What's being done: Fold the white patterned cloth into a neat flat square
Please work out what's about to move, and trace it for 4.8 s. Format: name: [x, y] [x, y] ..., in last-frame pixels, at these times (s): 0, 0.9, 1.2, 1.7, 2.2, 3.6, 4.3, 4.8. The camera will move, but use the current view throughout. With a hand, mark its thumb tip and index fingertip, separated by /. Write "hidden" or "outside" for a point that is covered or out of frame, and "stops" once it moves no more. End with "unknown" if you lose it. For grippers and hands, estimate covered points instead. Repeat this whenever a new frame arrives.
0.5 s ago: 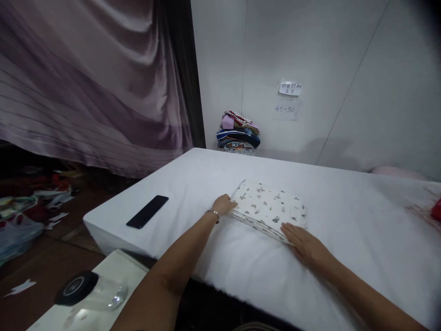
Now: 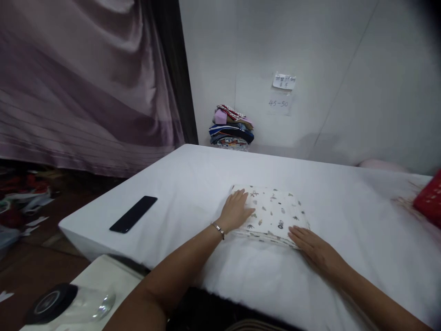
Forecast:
left hand: [250, 210]/[246, 196] [258, 198]/[249, 191] [255, 195]/[249, 187] [251, 215]/[250, 205] [261, 231]/[261, 230] [265, 235]/[266, 235] [264, 235]/[264, 236] [263, 237]/[263, 238]
right hand: [304, 249]/[289, 235] [277, 201]/[284, 193] [278, 201]/[284, 192] [283, 217]/[281, 208] [289, 236]/[281, 232] [292, 238]/[282, 235] [286, 235]/[282, 238] [287, 243]/[277, 237]

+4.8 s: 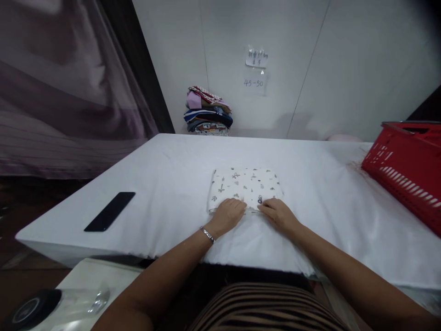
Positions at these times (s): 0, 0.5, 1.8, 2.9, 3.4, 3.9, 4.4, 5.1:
white patterned cloth: [245, 188] [244, 189] [246, 190] [245, 187] [247, 175] [254, 172] [253, 191] [252, 192]
left hand: [243, 210]/[244, 211] [245, 205]/[245, 194] [224, 181]/[219, 172] [221, 170]/[223, 170] [222, 162]/[219, 155] [223, 183]/[225, 180] [218, 195]/[227, 192] [240, 172]/[241, 170]
right hand: [263, 211]/[256, 208] [266, 208]/[257, 204] [265, 178]/[267, 167] [269, 169]/[262, 167] [275, 162]/[270, 155] [288, 185]/[287, 175] [293, 198]/[282, 192] [261, 170]/[257, 168]

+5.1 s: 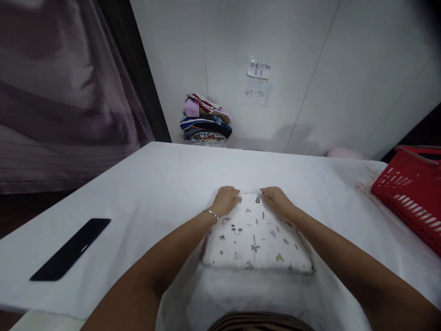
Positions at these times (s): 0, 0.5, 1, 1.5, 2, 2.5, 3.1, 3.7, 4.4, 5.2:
white patterned cloth: [254, 229] [253, 228] [253, 228] [254, 231] [254, 235] [254, 235] [254, 235] [254, 235] [259, 238] [264, 240]
left hand: [240, 198]/[241, 194] [238, 194]/[238, 197] [237, 193]/[237, 199] [247, 201]/[247, 192] [247, 202]/[246, 193] [247, 201]/[245, 191] [239, 209]/[238, 195] [228, 218]/[226, 202] [223, 239]/[214, 228] [226, 209]/[221, 210]
right hand: [263, 196]/[259, 192] [261, 194]/[259, 196] [258, 193]/[260, 199] [258, 192]/[258, 197] [260, 204]/[263, 193] [269, 214]/[273, 198] [269, 246]/[271, 224] [276, 250]/[277, 228] [302, 243]/[300, 225] [283, 220]/[282, 207]

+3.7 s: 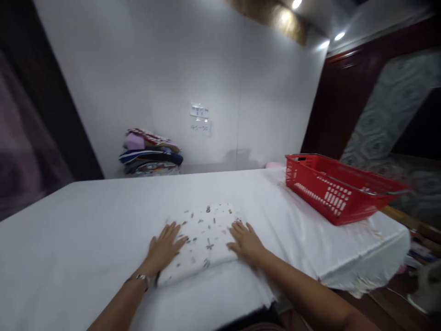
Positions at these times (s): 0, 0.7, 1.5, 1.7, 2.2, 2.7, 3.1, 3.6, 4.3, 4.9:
white patterned cloth: [205, 237] [211, 239] [218, 242] [218, 241] [219, 243] [221, 245] [220, 245] [220, 243] [219, 236] [212, 231]
left hand: [184, 237]/[181, 224] [179, 257]/[170, 252] [181, 229]/[177, 233] [181, 229]/[177, 234] [183, 226]/[179, 224] [196, 225]/[194, 225] [198, 222]/[195, 224] [205, 220]/[198, 222] [203, 217]/[201, 218] [199, 263]/[199, 255]
right hand: [227, 244]/[228, 228] [247, 233]/[245, 221] [232, 222]/[231, 212] [230, 221]/[231, 214] [230, 213]/[228, 207] [226, 213]/[214, 213] [226, 213]/[218, 215] [226, 212]/[220, 215] [234, 204]/[227, 205] [243, 243]/[233, 237]

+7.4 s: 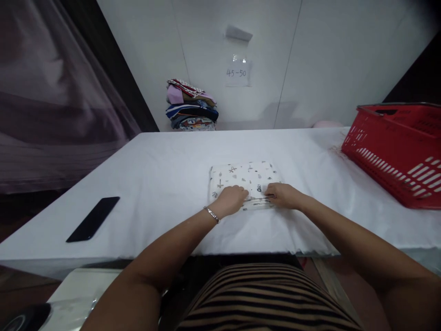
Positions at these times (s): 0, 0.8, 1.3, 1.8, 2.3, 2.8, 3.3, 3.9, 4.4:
left hand: [241, 198]/[244, 200] [242, 203]/[247, 203] [244, 204]/[242, 206] [247, 214]/[251, 196] [247, 217]/[254, 201] [243, 205]/[242, 190] [241, 207]/[244, 196] [245, 207]/[247, 199] [255, 200]/[253, 201]
right hand: [271, 198]/[266, 200] [275, 200]/[271, 203] [277, 204]/[267, 199] [274, 204]/[266, 198] [254, 185]/[258, 174] [255, 173]/[260, 164] [260, 176]/[262, 168] [281, 194]/[275, 190] [280, 200]/[272, 197]

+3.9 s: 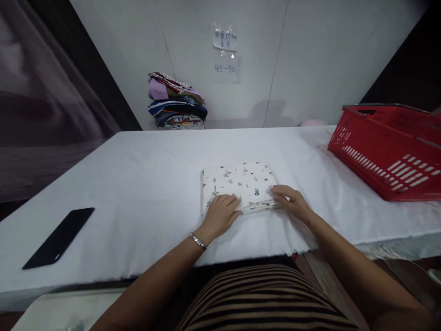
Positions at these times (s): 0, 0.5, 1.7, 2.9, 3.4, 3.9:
left hand: [240, 211]/[242, 203] [250, 203]/[248, 204] [250, 206]/[250, 203] stops
right hand: [276, 196]/[270, 192] [275, 201]/[266, 199] [281, 202]/[274, 195] [279, 205]/[275, 205] [281, 201]/[273, 196] [281, 196]/[276, 195]

